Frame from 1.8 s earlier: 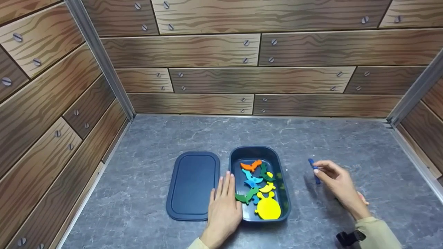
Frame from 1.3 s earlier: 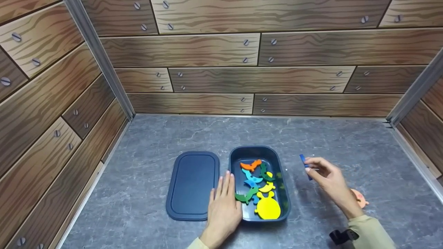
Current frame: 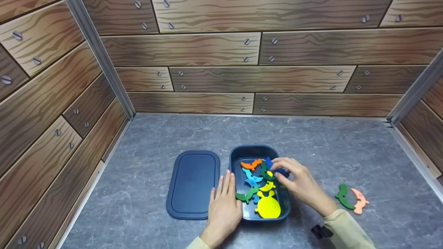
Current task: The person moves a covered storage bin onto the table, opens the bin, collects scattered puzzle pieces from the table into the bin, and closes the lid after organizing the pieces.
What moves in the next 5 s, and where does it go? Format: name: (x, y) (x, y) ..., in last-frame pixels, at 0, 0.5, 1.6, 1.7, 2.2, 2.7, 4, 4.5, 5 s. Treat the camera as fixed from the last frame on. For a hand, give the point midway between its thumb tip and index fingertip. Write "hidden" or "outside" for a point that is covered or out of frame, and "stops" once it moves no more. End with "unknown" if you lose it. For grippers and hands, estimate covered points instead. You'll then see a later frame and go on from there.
dark blue animal puzzle piece: (271, 165) (259, 166) (241, 173) stops
green animal puzzle piece: (343, 196) (343, 196) (343, 196) (343, 196) (343, 196) hidden (343, 191) (338, 190) (332, 187)
right hand: (278, 175) (266, 177) (270, 178) (273, 177) (298, 177) (322, 183) (339, 196) (335, 194) (329, 191)

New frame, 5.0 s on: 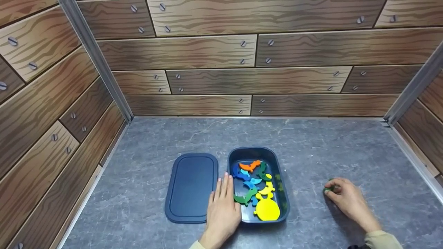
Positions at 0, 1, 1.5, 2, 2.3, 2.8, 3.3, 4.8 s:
green animal puzzle piece: (331, 188) (318, 177) (308, 173) (300, 170) (294, 169) (287, 166) (280, 163) (262, 167)
right hand: (328, 192) (319, 175) (312, 172) (304, 170) (298, 168) (291, 167) (285, 167) (267, 172)

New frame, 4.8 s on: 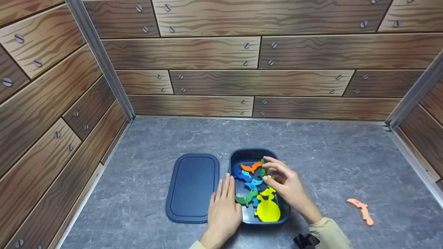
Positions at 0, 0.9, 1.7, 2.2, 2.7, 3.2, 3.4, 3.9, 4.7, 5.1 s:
green animal puzzle piece: (263, 169) (259, 181) (261, 186) stops
right hand: (268, 174) (260, 181) (273, 179) (285, 180) (297, 183) (308, 185) (313, 187) (325, 191) (335, 198) (335, 203)

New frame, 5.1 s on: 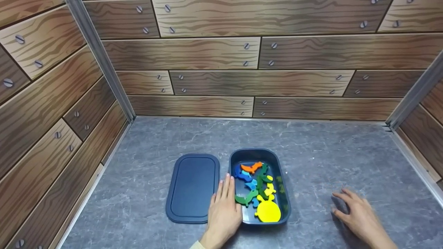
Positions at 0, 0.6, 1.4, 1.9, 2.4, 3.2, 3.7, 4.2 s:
peach animal puzzle piece: (363, 209) (363, 209) (363, 209) (363, 209) (363, 209) (358, 208) (349, 204) (346, 200)
right hand: (336, 204) (341, 205) (347, 203) (345, 202) (350, 204) (356, 211) (349, 206) (345, 197)

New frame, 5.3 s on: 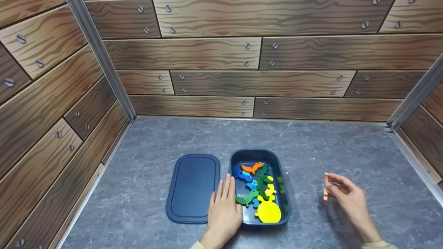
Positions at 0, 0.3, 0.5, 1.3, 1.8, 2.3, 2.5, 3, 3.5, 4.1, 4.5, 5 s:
peach animal puzzle piece: (326, 187) (323, 183) (322, 182) (315, 178) (310, 175) (302, 173) (299, 174) (291, 173) (285, 173) (276, 174) (266, 174) (260, 175)
right hand: (328, 180) (326, 176) (325, 175) (320, 171) (314, 169) (306, 168) (303, 167) (295, 168) (289, 170) (279, 173) (271, 174) (264, 176)

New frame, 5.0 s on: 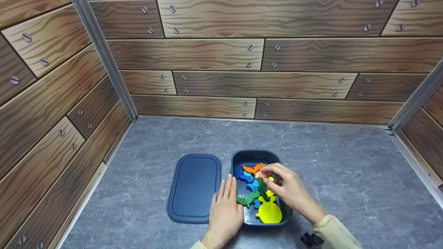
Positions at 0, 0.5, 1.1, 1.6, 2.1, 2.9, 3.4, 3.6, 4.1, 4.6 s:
peach animal puzzle piece: (262, 176) (255, 177) (253, 182) (257, 195) (243, 205) stops
right hand: (265, 177) (261, 179) (259, 183) (259, 181) (265, 181) (250, 192) (233, 196) (227, 198) (217, 204) (212, 211)

